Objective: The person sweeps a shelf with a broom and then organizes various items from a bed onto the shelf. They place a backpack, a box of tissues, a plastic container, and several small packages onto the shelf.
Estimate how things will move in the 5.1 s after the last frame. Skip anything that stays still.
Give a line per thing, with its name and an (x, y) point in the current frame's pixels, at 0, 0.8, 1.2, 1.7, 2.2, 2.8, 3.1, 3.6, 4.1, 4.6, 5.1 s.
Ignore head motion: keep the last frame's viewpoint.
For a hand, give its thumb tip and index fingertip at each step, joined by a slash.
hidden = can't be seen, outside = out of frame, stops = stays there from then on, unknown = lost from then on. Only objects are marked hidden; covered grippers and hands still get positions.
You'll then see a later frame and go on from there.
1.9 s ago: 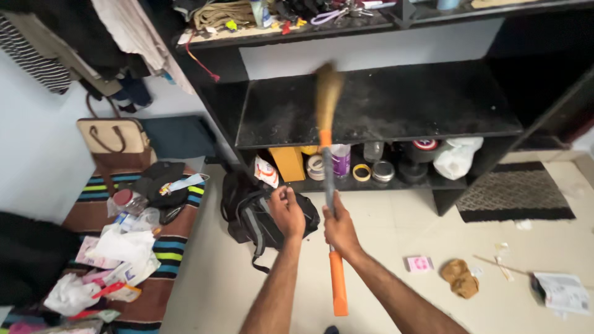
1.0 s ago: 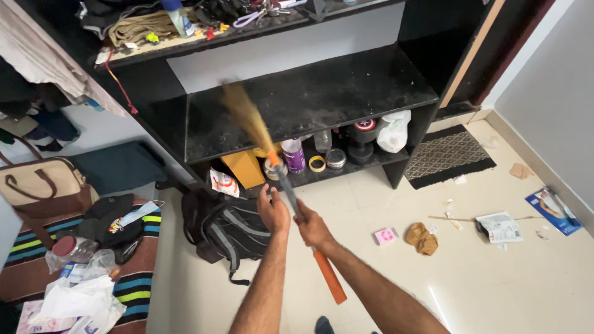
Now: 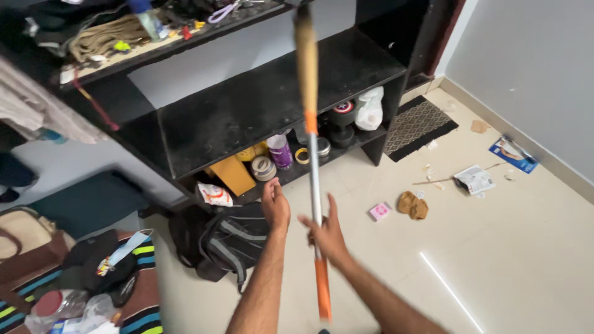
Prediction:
grass broom with orange and silver handle: (313, 153) (381, 113) (321, 121) (352, 143) (340, 94) (318, 115) (361, 139) (342, 139) (333, 197) (284, 206) (244, 206)
left hand: (277, 183)/(277, 177) (277, 198)/(276, 193) (276, 199)/(273, 192) (270, 203)/(266, 195) (266, 202)/(261, 195) (259, 197)/(250, 189) (259, 198)/(250, 190) (262, 198)/(254, 189) (259, 199)/(252, 191) (248, 217)/(241, 211) (236, 220)/(227, 213)
right hand: (305, 216)/(322, 198) (365, 145)/(363, 149) (312, 180)/(319, 166) (319, 190)/(327, 180) (336, 120)/(334, 121) (312, 142)/(310, 144) (325, 173)/(333, 166) (334, 184)/(339, 175) (338, 292)/(348, 271) (304, 267)/(309, 248) (287, 255)/(282, 236)

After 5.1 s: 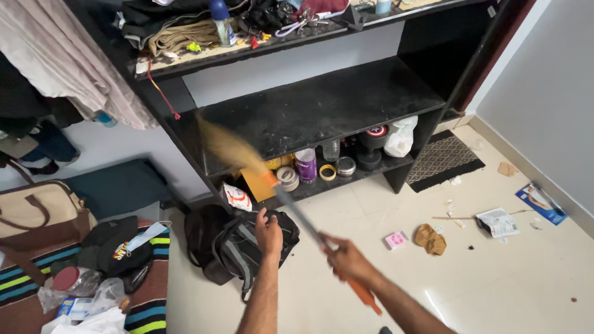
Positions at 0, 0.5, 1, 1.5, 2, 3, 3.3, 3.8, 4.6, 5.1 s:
grass broom with orange and silver handle: (288, 201) (363, 151) (411, 144) (385, 173) (354, 184) (260, 197) (321, 203) (304, 240) (303, 189) (294, 166)
left hand: (274, 216)/(265, 209) (275, 216)/(267, 208) (278, 218)/(274, 210) (286, 216)/(280, 206) (287, 215)/(282, 205) (279, 219)/(274, 212) (269, 230)/(261, 223) (275, 217)/(276, 211) (290, 221)/(288, 210) (289, 223)/(285, 214)
right hand: (325, 253)/(319, 235) (381, 213)/(385, 198) (389, 168)/(386, 172) (370, 207)/(374, 202) (345, 273)/(356, 253) (317, 260)/(307, 239) (359, 255)/(356, 239) (375, 315)/(367, 299) (348, 234)/(342, 224) (354, 220)/(345, 208)

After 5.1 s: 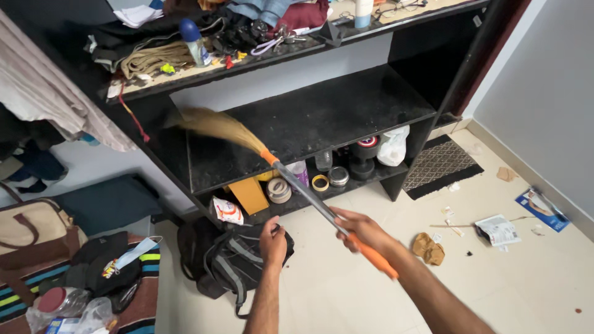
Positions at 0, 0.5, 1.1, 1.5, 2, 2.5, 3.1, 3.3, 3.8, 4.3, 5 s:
grass broom with orange and silver handle: (283, 172) (378, 120) (356, 190) (367, 163) (329, 171) (291, 196) (247, 222) (293, 246) (336, 171) (398, 188) (425, 225)
left hand: (283, 228)/(278, 218) (277, 237)/(271, 227) (275, 234)/(269, 223) (275, 237)/(271, 226) (270, 239)/(263, 226) (252, 245)/(247, 232) (260, 241)/(247, 228) (262, 240)/(260, 228) (284, 236)/(281, 223) (281, 242)/(276, 229) (296, 235)/(291, 222)
right hand: (342, 221)/(334, 211) (394, 150)/(393, 151) (329, 263)/(342, 249) (363, 199)/(363, 196) (335, 245)/(349, 224) (359, 228)/(354, 212) (328, 251)/(328, 236) (395, 277)/(395, 268) (363, 209)/(360, 214) (392, 227)/(387, 233) (413, 260)/(407, 261)

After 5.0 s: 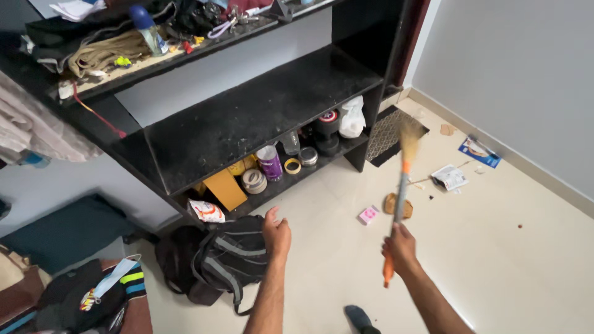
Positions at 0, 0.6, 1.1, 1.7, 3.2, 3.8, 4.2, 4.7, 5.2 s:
grass broom with orange and silver handle: (403, 188) (294, 222) (430, 201) (353, 139) (398, 219) stops
black, grey and blue backpack: (232, 252) (232, 252) (232, 252) (232, 252) (232, 252) (232, 252) (232, 252) (220, 265) (209, 263)
left hand: (284, 220)/(277, 209) (286, 227)/(277, 214) (282, 230)/(272, 218) (289, 227)/(280, 214) (258, 258)/(252, 250) (227, 290)/(210, 279) (206, 287)/(182, 278) (194, 298)/(180, 292) (199, 301)/(191, 297)
right hand: (395, 225)/(389, 227) (348, 286)/(346, 265) (439, 267)/(447, 258) (360, 170)/(359, 168) (366, 269)/(361, 272) (278, 273)/(274, 264) (241, 274)/(227, 257) (226, 261)/(206, 246) (249, 257)/(242, 256)

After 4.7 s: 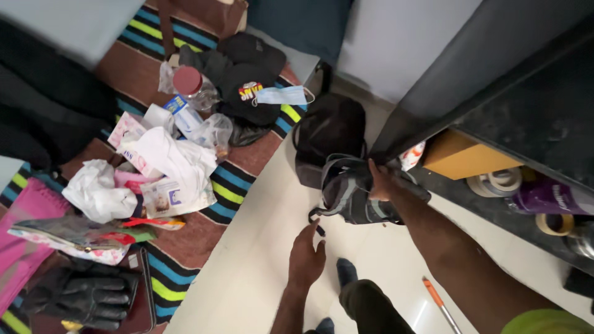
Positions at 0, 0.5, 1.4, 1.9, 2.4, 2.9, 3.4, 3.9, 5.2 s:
black, grey and blue backpack: (364, 192) (364, 213) outside hidden hidden outside outside outside hidden
left hand: (322, 241)/(318, 219) (324, 252)/(321, 234) outside unknown
right hand: (372, 196)/(371, 160) (403, 251)/(398, 240) outside outside outside outside outside outside (388, 320)/(375, 287)

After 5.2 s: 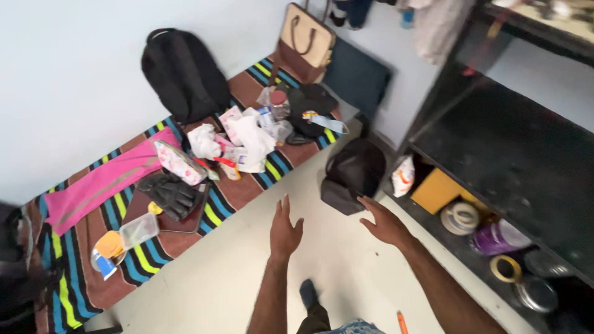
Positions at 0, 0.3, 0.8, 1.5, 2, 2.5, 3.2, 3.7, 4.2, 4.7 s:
pink tissue box: (234, 125) (234, 125) (234, 125) (234, 125) (234, 125) (239, 122) (241, 120) (229, 112) (237, 122) (232, 118)
blue and white toothpaste box: (266, 118) (266, 118) (266, 118) (266, 118) (266, 118) (269, 113) (252, 86) (254, 77) hidden hidden
left hand: (302, 221)/(286, 195) (264, 208)/(247, 181) (222, 177)/(203, 154) (223, 128)/(217, 121) (228, 117)/(227, 117) (237, 117)/(225, 117) (239, 116)/(237, 121) (222, 105)/(225, 106) (225, 120)/(233, 118) (220, 112)/(223, 112)
right hand: (361, 220)/(360, 198) (303, 195)/(301, 170) (254, 163)/(250, 138) (263, 123)/(263, 116) (264, 118)/(268, 116) (266, 126)/(282, 118) (249, 96)/(259, 87) (250, 89)/(263, 81) (240, 112)/(245, 95) (268, 98)/(270, 87)

